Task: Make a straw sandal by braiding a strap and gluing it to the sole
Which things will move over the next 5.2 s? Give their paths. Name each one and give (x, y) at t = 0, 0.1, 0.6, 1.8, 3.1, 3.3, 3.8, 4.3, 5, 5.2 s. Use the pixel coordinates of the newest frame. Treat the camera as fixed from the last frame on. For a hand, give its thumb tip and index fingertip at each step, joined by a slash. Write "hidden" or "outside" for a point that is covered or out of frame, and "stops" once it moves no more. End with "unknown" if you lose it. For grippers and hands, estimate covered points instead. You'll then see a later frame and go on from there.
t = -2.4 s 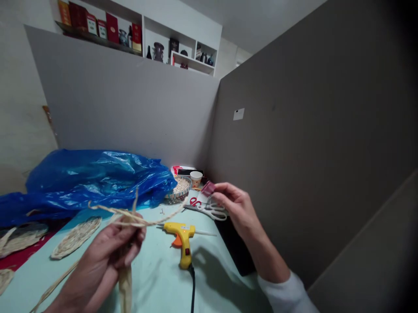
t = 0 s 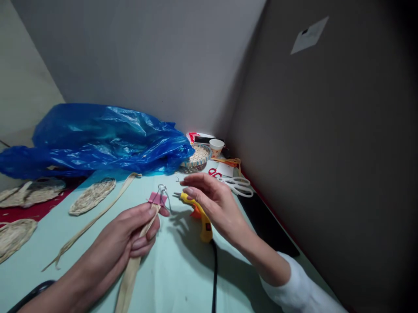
pink binder clip: (157, 199) (151, 191) (144, 189) (149, 190) (146, 188) (151, 193) (160, 185) (154, 187) stops
bunch of straw strips: (133, 261) (134, 254) (153, 250) (160, 249) (153, 246) (148, 258) (152, 251) (152, 249) (157, 250) (160, 250)
left hand: (155, 194)/(163, 193) (152, 196)/(159, 194) (160, 201)/(162, 196) (161, 209)/(169, 200) (158, 200)/(163, 188) (161, 204)/(165, 188) (162, 205)/(162, 196) (161, 206)/(163, 200) (160, 203)/(164, 201) (164, 209)/(161, 198)
right hand: (185, 187)/(183, 185) (185, 188)/(186, 198) (147, 218)/(151, 227) (148, 229)/(159, 222) (151, 235)/(150, 225) (153, 228)/(161, 230) (162, 213)/(158, 221) (160, 218)/(158, 228) (164, 216)/(163, 224) (163, 215)/(163, 224)

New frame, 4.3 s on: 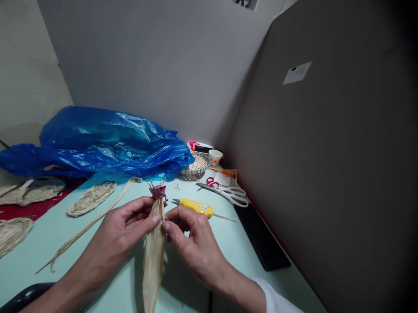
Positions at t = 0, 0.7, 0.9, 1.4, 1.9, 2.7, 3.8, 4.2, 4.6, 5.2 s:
pink binder clip: (158, 191) (158, 189) (156, 190) (163, 195) (164, 196) (161, 195) (164, 199) (159, 198) (160, 196) (164, 200)
bunch of straw strips: (153, 252) (159, 253) (161, 253) (153, 260) (157, 261) (161, 261) (157, 265) (164, 261) (170, 260) (165, 264)
left hand: (165, 210)/(165, 205) (164, 207)/(167, 206) (167, 213)/(163, 203) (172, 219)/(170, 205) (172, 220)/(176, 208) (167, 220)/(171, 208) (161, 224)/(167, 221) (163, 217)/(168, 205) (168, 215)/(170, 206) (165, 224)/(169, 222)
right hand: (162, 222)/(159, 232) (165, 220)/(164, 228) (165, 220)/(164, 228) (160, 223)/(163, 228) (162, 226)/(163, 228) (155, 220)/(161, 227) (150, 237)/(166, 233) (154, 227)/(165, 229) (160, 220)/(164, 224) (154, 230)/(166, 233)

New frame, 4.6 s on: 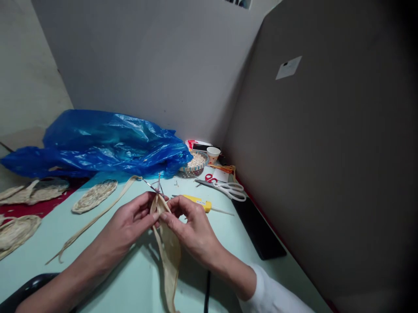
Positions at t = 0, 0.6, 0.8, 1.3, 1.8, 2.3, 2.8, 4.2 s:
pink binder clip: (157, 191) (163, 195) (164, 195) (163, 196) (166, 198) (196, 181) (197, 177) (148, 201)
bunch of straw strips: (168, 249) (164, 253) (162, 255) (167, 254) (164, 256) (177, 236) (195, 232) (162, 241)
left hand: (166, 208)/(168, 200) (163, 217)/(167, 215) (162, 218)/(168, 220) (166, 214)/(166, 211) (174, 216)/(178, 209) (177, 209)/(174, 215) (134, 242)/(134, 232) (157, 207)/(154, 220)
right hand: (158, 213)/(163, 216) (153, 222)/(165, 225) (159, 222)/(166, 223) (162, 217)/(166, 220) (161, 205)/(163, 200) (195, 176)/(193, 181) (198, 177)/(193, 183) (178, 207)/(179, 214)

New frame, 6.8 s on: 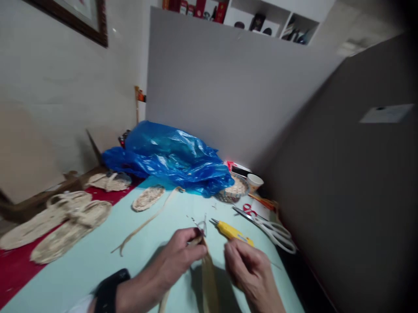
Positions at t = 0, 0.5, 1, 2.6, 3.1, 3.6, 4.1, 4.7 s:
pink binder clip: (199, 233) (197, 217) (196, 215) (201, 221) (200, 213) (186, 199) (181, 192) (167, 178)
bunch of straw strips: (208, 278) (209, 278) (210, 275) (207, 284) (216, 267) (197, 245) (176, 241) (164, 237)
left hand: (211, 245)/(211, 243) (211, 232)/(203, 228) (215, 239)/(204, 235) (214, 251)/(206, 242) (211, 222)/(198, 227) (197, 208)/(184, 214) (187, 205)/(181, 209) (170, 180)/(172, 189)

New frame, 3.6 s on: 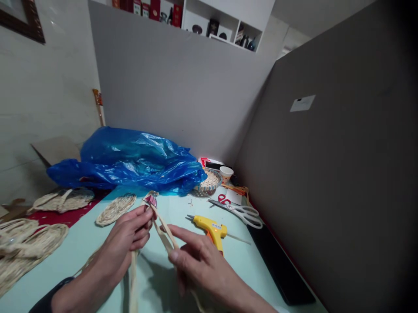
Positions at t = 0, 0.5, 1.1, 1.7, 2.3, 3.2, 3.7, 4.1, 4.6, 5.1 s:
pink binder clip: (152, 201) (146, 195) (130, 184) (178, 216) (181, 215) (181, 215) (180, 214) (186, 211) (179, 220) (176, 222)
bunch of straw strips: (166, 243) (144, 246) (125, 245) (161, 269) (174, 238) (185, 262) (185, 261) (189, 267) (193, 271) (189, 276)
left hand: (161, 207)/(153, 217) (153, 206)/(149, 213) (134, 186)/(136, 194) (184, 223)/(177, 218) (188, 226)/(185, 233) (179, 230)/(181, 237) (173, 236)/(183, 232) (166, 245)/(185, 229) (184, 228)/(176, 231) (181, 222)/(179, 224)
right hand: (165, 252)/(158, 234) (139, 301)/(146, 278) outside/(163, 293) (169, 242)/(169, 242) (184, 227)/(179, 235) (179, 222)/(184, 253) (181, 224)/(177, 246) (185, 218)/(189, 244) (181, 226)/(181, 251) (175, 234)/(177, 234)

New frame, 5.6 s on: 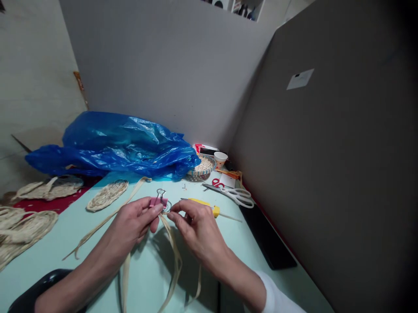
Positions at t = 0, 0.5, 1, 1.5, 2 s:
bunch of straw strips: (172, 252) (144, 252) (159, 250) (160, 251) (153, 251)
left hand: (171, 199)/(159, 217) (167, 201)/(161, 205) (169, 201)/(164, 208) (171, 198)/(167, 207) (163, 197)/(163, 203)
right hand: (168, 214)/(167, 222) (160, 233)/(158, 243) (168, 209)/(169, 208) (184, 202)/(184, 208) (182, 199)/(183, 207)

